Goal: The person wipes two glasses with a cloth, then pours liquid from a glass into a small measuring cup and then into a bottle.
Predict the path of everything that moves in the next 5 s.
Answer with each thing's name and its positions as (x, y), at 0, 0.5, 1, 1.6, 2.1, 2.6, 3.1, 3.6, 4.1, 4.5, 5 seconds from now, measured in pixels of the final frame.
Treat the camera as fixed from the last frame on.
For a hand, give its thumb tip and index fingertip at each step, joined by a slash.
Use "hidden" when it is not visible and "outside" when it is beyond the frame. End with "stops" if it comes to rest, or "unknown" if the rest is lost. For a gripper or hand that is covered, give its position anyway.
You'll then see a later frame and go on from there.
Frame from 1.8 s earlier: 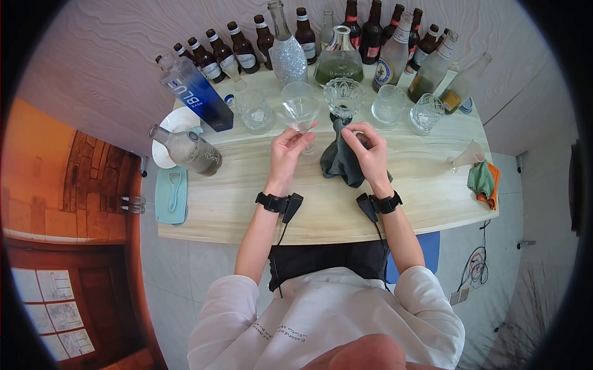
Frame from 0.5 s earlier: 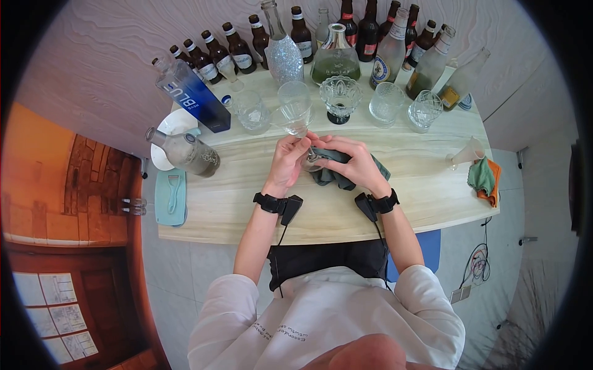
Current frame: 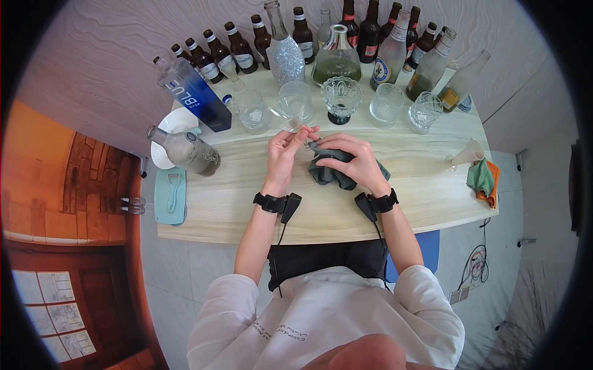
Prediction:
clear martini glass: (295, 122) (298, 129) (301, 123) (305, 119) (301, 120) (302, 119) (335, 115) (462, 100) (468, 112) (463, 119) (454, 115)
dark grey-green cloth: (341, 169) (346, 170) (343, 171) (343, 171) (344, 171) (345, 171) (343, 173) (345, 162) (346, 152) (339, 157) (340, 157)
left hand: (305, 132)/(311, 130) (306, 143)/(318, 142) (312, 139)/(323, 143) (310, 135)/(325, 132) (313, 133)/(320, 134) (313, 132)/(322, 136) (347, 126)/(351, 122) (460, 113)/(464, 103) (466, 119)/(470, 118) (456, 126)/(462, 125) (452, 126)/(449, 119)
right hand: (321, 164)/(322, 146) (321, 165)/(322, 148) (323, 162)/(322, 149) (321, 166)/(319, 150) (323, 158)/(324, 146) (323, 159)/(325, 145) (324, 154)/(327, 146) (328, 155)/(328, 147) (336, 155)/(333, 144) (331, 154)/(329, 145) (331, 155)/(330, 146)

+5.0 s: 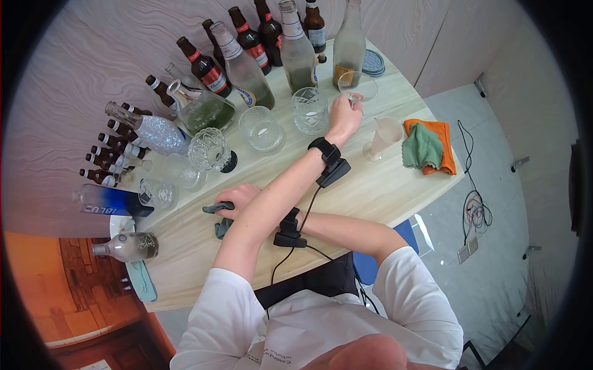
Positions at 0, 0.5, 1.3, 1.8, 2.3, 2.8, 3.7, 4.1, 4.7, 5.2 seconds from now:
dark grey-green cloth: (223, 217) (221, 217) (216, 236) (169, 280) stops
clear bottle with silver neck: (130, 246) (130, 246) (130, 246) (130, 246) (130, 246) (129, 248) (180, 199) (186, 192) stops
left hand: (361, 106)/(355, 98) (359, 143)/(349, 118) (166, 205)/(171, 214) (173, 199)/(178, 208) (168, 197)/(172, 211) (170, 197)/(173, 210) (188, 252)/(183, 204) (192, 237)/(191, 200) (189, 238)/(191, 201) (192, 234)/(195, 200)
right hand: (221, 214)/(220, 204) (220, 214)/(220, 205) (208, 218)/(215, 206) (121, 266)/(106, 238) (107, 265)/(104, 242) (99, 257)/(102, 247) (106, 208)/(120, 205) (125, 209)/(121, 175) (157, 235)/(126, 202) (160, 242)/(128, 211)

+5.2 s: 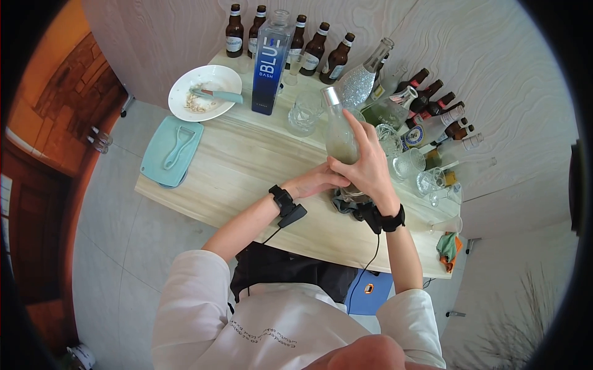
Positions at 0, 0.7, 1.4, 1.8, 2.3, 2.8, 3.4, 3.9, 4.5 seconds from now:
left hand: (345, 180)/(353, 159) (343, 171)/(347, 164) (343, 167)/(350, 159) (344, 168)/(351, 160) (345, 168)/(353, 160) (343, 166)/(355, 160) (345, 167)/(356, 162) (345, 166)/(357, 161) (344, 163)/(350, 155)

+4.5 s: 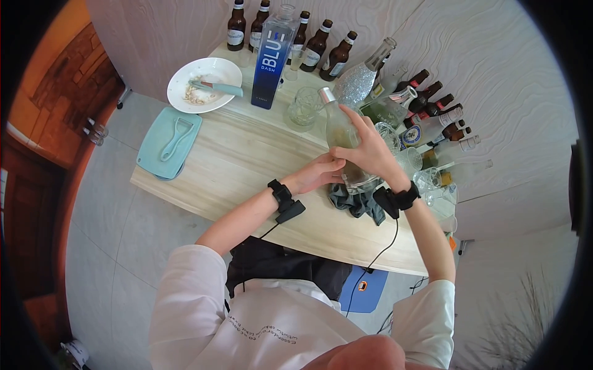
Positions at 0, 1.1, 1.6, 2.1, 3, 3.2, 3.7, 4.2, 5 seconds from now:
clear bottle with silver neck: (347, 142) (365, 142) (401, 158) (401, 176) (399, 172) stops
left hand: (343, 159)/(349, 151) (359, 165)/(356, 141) (399, 185)/(397, 155) (397, 188)/(395, 151) (384, 166)/(386, 151) (382, 164)/(386, 153) (382, 161)/(387, 154) (380, 161)/(387, 156) (383, 165)/(386, 154)
right hand: (338, 151)/(344, 105) (359, 180)/(392, 160) (405, 188)/(412, 179) (409, 200)/(411, 195) (413, 186)/(416, 187) (412, 183)/(417, 187) (413, 179)/(419, 184) (413, 178)/(421, 184) (411, 185)/(414, 188)

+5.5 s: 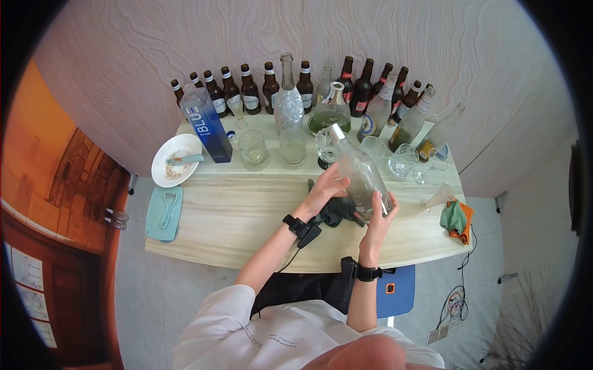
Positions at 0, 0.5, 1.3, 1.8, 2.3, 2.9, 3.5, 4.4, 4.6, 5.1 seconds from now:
clear bottle with silver neck: (362, 176) (389, 179) (384, 175) (383, 173) (379, 173) (394, 177) (413, 191) (414, 185) stops
left hand: (347, 179)/(348, 160) (375, 181)/(375, 162) (366, 175)/(372, 165) unknown
right hand: (380, 192)/(386, 192) (408, 192)/(414, 193) (400, 180)/(413, 178) (396, 176)/(413, 174) (397, 182)/(404, 182) (414, 199)/(405, 195) (428, 206)/(426, 207) (429, 191)/(439, 196) stops

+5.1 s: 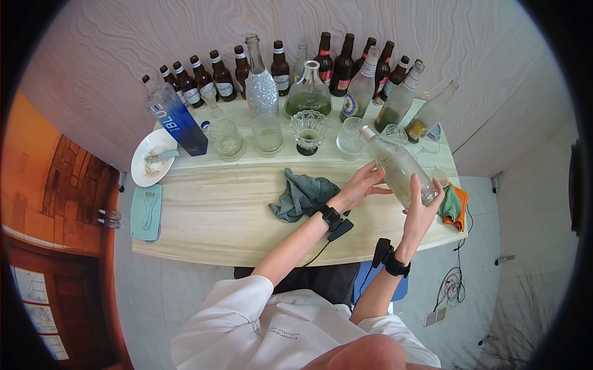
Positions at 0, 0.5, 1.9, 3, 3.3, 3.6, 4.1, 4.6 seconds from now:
clear bottle with silver neck: (401, 169) (399, 167) (434, 181) (433, 178) (433, 178) (433, 178) (431, 176) (431, 172)
left hand: (382, 167)/(392, 161) (382, 166)/(390, 159) (426, 177)/(421, 158) (417, 168)/(424, 163) (416, 167)/(424, 163) (415, 166)/(424, 163) (415, 167)/(421, 160) (428, 172)/(417, 149)
right hand: (417, 174)/(433, 180) (416, 175)/(431, 180) (444, 202)/(449, 206) (440, 188)/(454, 196) (440, 187)/(455, 195) (440, 186)/(455, 195) (439, 188)/(452, 195) (445, 199)/(440, 196)

